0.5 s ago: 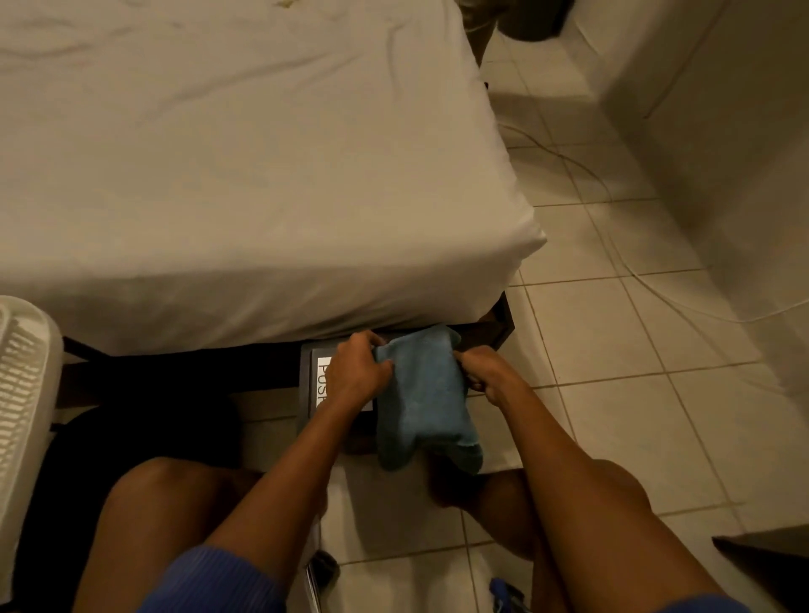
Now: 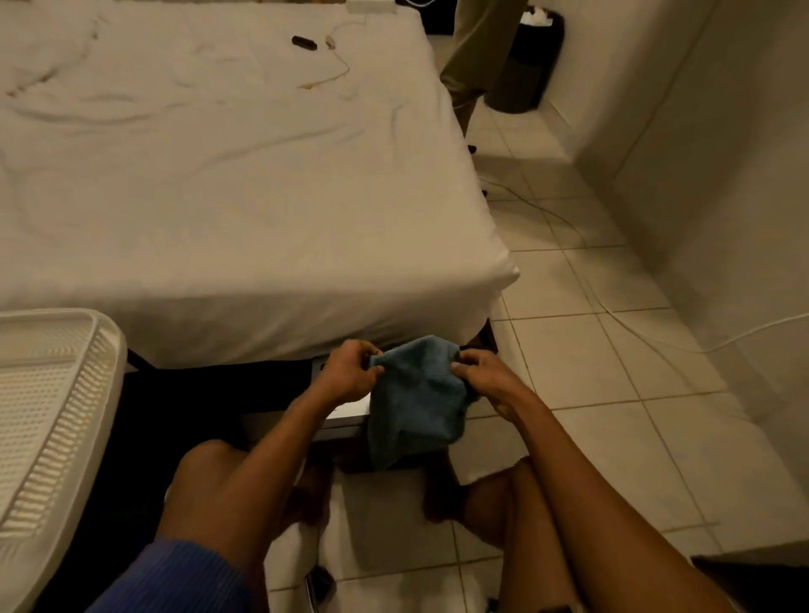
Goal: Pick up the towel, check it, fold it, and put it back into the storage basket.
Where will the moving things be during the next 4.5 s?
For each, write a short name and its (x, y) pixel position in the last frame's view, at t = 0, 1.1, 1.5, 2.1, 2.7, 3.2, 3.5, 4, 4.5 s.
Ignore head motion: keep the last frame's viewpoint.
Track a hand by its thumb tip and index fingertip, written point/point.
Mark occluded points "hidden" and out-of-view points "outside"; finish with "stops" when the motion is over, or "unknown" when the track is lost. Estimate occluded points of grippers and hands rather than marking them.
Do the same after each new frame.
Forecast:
blue towel: (417, 398) (498, 322) (550, 333) (524, 397) (468, 350) (532, 358) (537, 314) (518, 301) (471, 369)
left hand: (379, 368)/(381, 364) (386, 272)/(385, 272) (415, 409)/(415, 388) (215, 332)/(244, 311) (73, 172)/(132, 192) (165, 261)/(194, 203) (145, 175)/(167, 160) (101, 48)/(126, 44) (384, 180)/(363, 179)
right hand: (453, 363)/(447, 361) outside/(589, 43) outside outside outside outside outside outside (670, 197)/(651, 217)

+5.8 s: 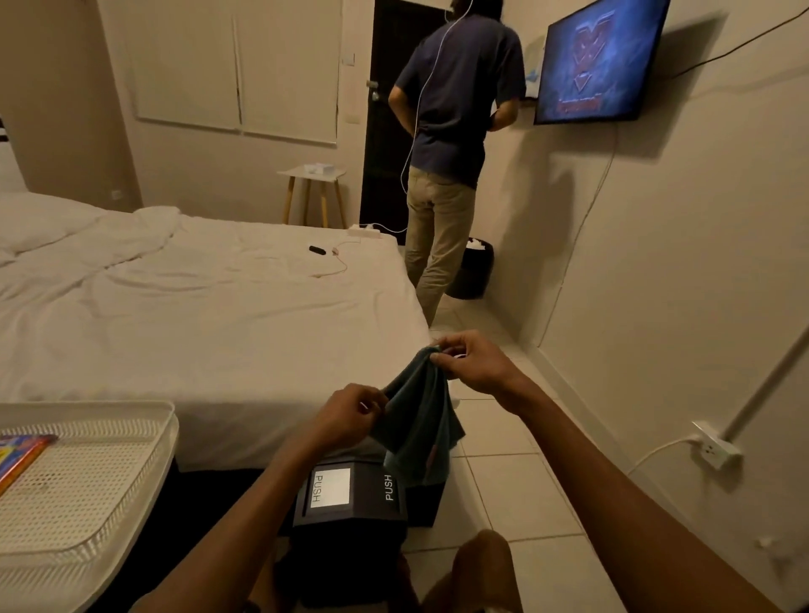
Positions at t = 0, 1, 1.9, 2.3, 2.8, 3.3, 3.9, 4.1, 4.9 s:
blue towel: (418, 417) (398, 401) (351, 360) (344, 349) (339, 357) (321, 356) (120, 385) (68, 380) (51, 490)
left hand: (378, 412)/(389, 408) (339, 323)/(344, 318) (284, 268)/(294, 261) (285, 263)/(294, 251) (266, 279)/(266, 265) (235, 285)/(249, 255) (22, 324)/(24, 317) outside outside
right hand: (433, 355)/(424, 352) (473, 348)/(451, 338) (436, 318)/(411, 312) (424, 317)/(419, 310) (421, 303)/(413, 296) (390, 290)/(387, 276) (195, 324)/(190, 319) (144, 327)/(141, 323) (74, 535)/(65, 544)

